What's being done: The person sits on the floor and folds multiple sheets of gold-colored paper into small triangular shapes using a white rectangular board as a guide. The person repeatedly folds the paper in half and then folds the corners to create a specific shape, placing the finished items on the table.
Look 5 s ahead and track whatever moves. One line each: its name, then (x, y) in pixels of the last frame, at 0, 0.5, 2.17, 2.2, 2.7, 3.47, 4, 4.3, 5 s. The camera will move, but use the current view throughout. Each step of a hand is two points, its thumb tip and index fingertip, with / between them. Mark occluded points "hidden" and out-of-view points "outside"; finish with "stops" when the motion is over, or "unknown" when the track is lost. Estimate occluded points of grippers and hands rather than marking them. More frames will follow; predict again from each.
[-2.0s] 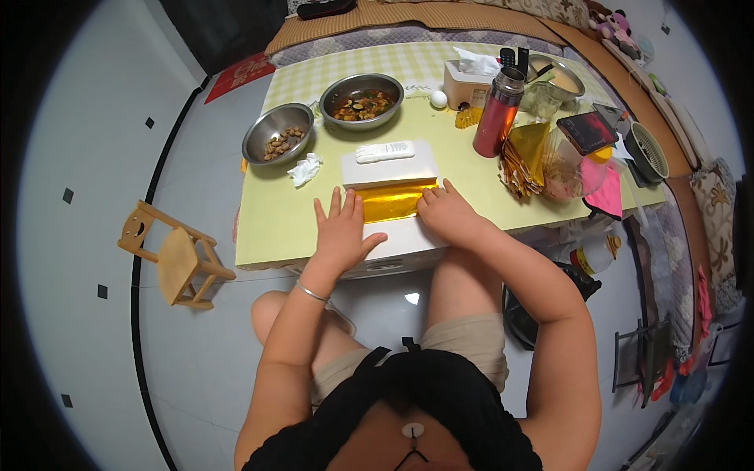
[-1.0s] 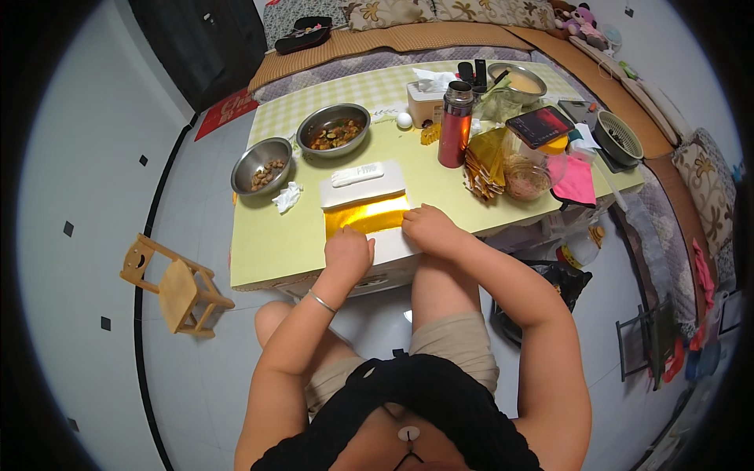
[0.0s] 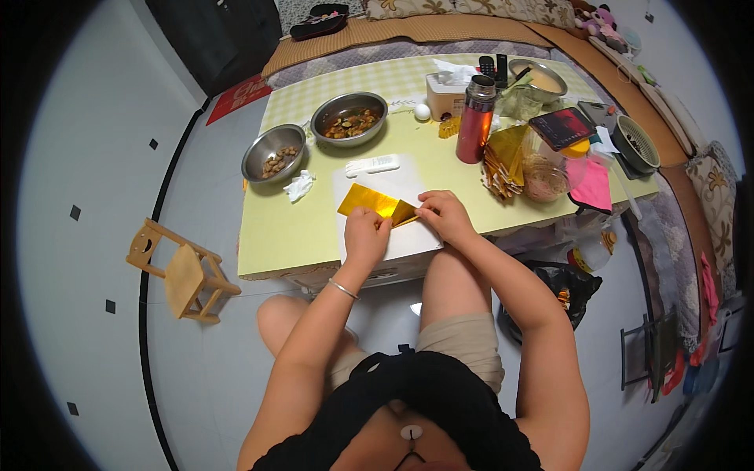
gold foil paper sheet: (378, 204) (378, 200) (381, 229) (381, 229) (382, 228) (378, 230) (380, 225) (376, 227) (391, 227)
left hand: (388, 221)/(379, 225) (385, 220)/(378, 226) (360, 261)/(363, 242) (360, 262)/(363, 243) (364, 254)/(366, 244) (357, 246)/(356, 240) (358, 229)/(350, 231) (358, 229)/(349, 229) (366, 216)/(363, 193)
right hand: (418, 214)/(421, 211) (417, 212)/(426, 213) (415, 251)/(401, 243) (416, 251)/(402, 242) (416, 249)/(401, 242) (382, 247)/(391, 240) (384, 237)/(391, 234) (385, 238)/(381, 221) (408, 201)/(386, 179)

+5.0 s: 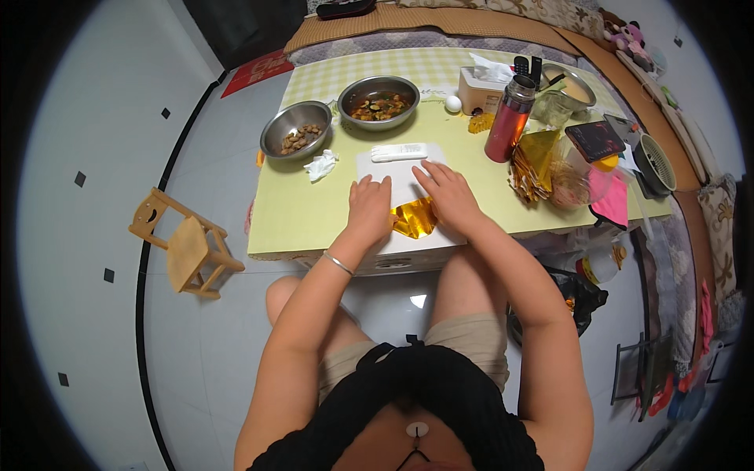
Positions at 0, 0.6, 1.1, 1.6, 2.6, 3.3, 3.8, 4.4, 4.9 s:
gold foil paper sheet: (413, 218) (412, 220) (411, 218) (411, 231) (388, 183) (397, 201) (410, 208) (497, 158) (534, 153)
left hand: (389, 204)/(389, 180) (398, 237)/(398, 210) (407, 272)/(417, 235) (390, 244)/(388, 222) (353, 197)/(352, 187) (360, 216)/(361, 212) (375, 223)/(373, 223) (471, 186)/(468, 186) (524, 165)/(525, 170)
right hand: (434, 193)/(415, 168) (429, 223)/(420, 195) (428, 236)/(428, 191) (440, 239)/(437, 213) (436, 186)/(433, 180) (438, 205)/(436, 207) (454, 208)/(451, 205) (546, 210)/(531, 207) (548, 213)/(535, 210)

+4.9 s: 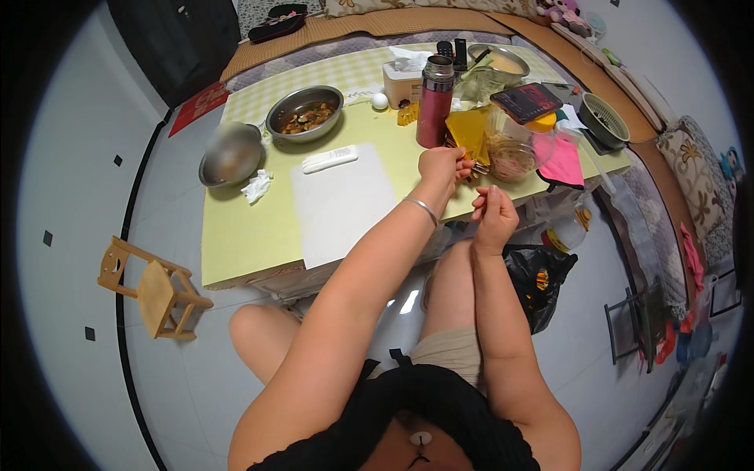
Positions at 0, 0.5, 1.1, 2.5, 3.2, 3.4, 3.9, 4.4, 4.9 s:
left hand: (461, 146)/(463, 150) (347, 199)/(349, 195) (291, 218)/(291, 214) (331, 230)/(321, 222) (328, 220)/(319, 220) stops
right hand: (493, 188)/(479, 188) (536, 146)/(536, 134) (561, 106)/(566, 97) (559, 112)/(568, 105) (559, 108)/(551, 105) (553, 105)/(548, 102) (557, 107)/(548, 105) (533, 101)/(526, 100) (521, 103)/(516, 101)

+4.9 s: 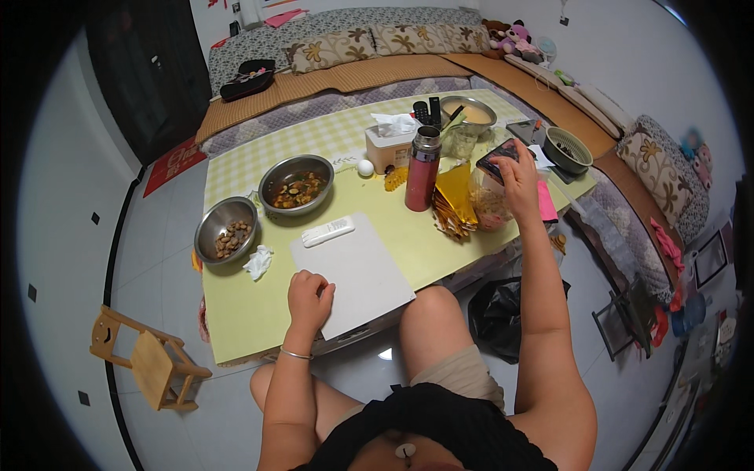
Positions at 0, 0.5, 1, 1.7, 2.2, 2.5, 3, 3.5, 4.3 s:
left hand: (332, 286)/(324, 289) (332, 287)/(324, 289) (332, 287)/(324, 289) (335, 290)/(326, 290) (353, 331)/(346, 309) (342, 320)/(341, 313) (319, 289)/(304, 276) (315, 287)/(296, 269) (314, 296)/(306, 297)
right hand: (500, 162)/(494, 159) (532, 155)/(522, 151) (535, 160)/(525, 157) (493, 198)/(488, 193) (378, 319)/(366, 286) (388, 307)/(378, 292) (378, 253)/(382, 257) (376, 255)/(388, 258) (387, 264)/(394, 262)

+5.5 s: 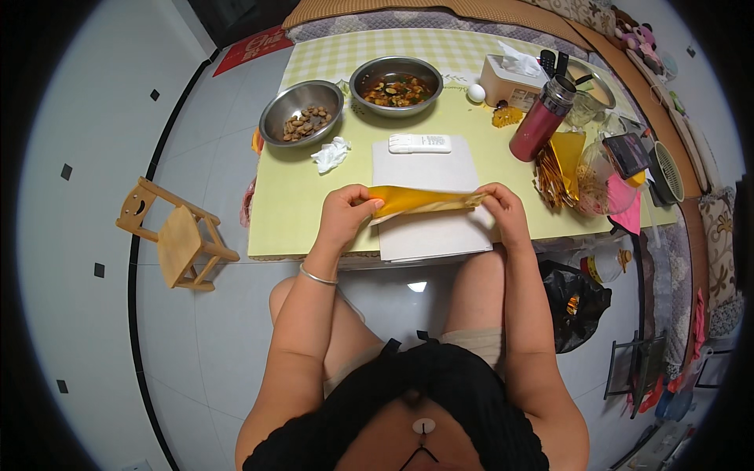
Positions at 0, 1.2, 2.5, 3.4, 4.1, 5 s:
gold foil paper sheet: (425, 200) (422, 188) (422, 184) (422, 186) (424, 195) (419, 201)
left hand: (380, 202)/(377, 202) (378, 198)/(366, 174) (419, 249)/(425, 204) (378, 186)/(372, 179) (381, 198)/(376, 205) (406, 213)/(423, 200)
right hand: (477, 200)/(477, 197) (462, 181)/(473, 190) (430, 218)/(437, 183) (461, 179)/(465, 164) (466, 190)/(470, 198) (436, 212)/(438, 186)

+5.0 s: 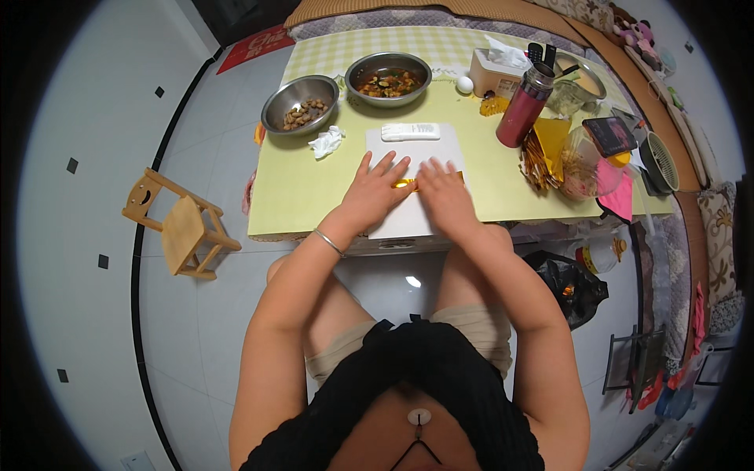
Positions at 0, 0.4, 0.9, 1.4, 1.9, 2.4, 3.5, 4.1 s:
gold foil paper sheet: (409, 184) (412, 184) (410, 186) (423, 182) (421, 181) (421, 170) stops
gold foil paper sheet: (409, 213) (409, 213) (409, 213) (409, 213) (409, 213) (409, 213) (417, 196) (418, 198)
left hand: (397, 195)/(413, 184) (367, 208)/(377, 178) (401, 220)/(379, 187) (406, 190)/(400, 191) (402, 193)/(398, 194) (407, 179)/(408, 178) (396, 238)/(392, 228) (388, 190)/(381, 190)
right hand: (425, 194)/(427, 171) (446, 202)/(447, 177) (448, 192)/(448, 188) (436, 189)/(439, 182) (436, 185)/(437, 183) (451, 179)/(466, 143) (429, 229)/(433, 226) (444, 186)/(454, 188)

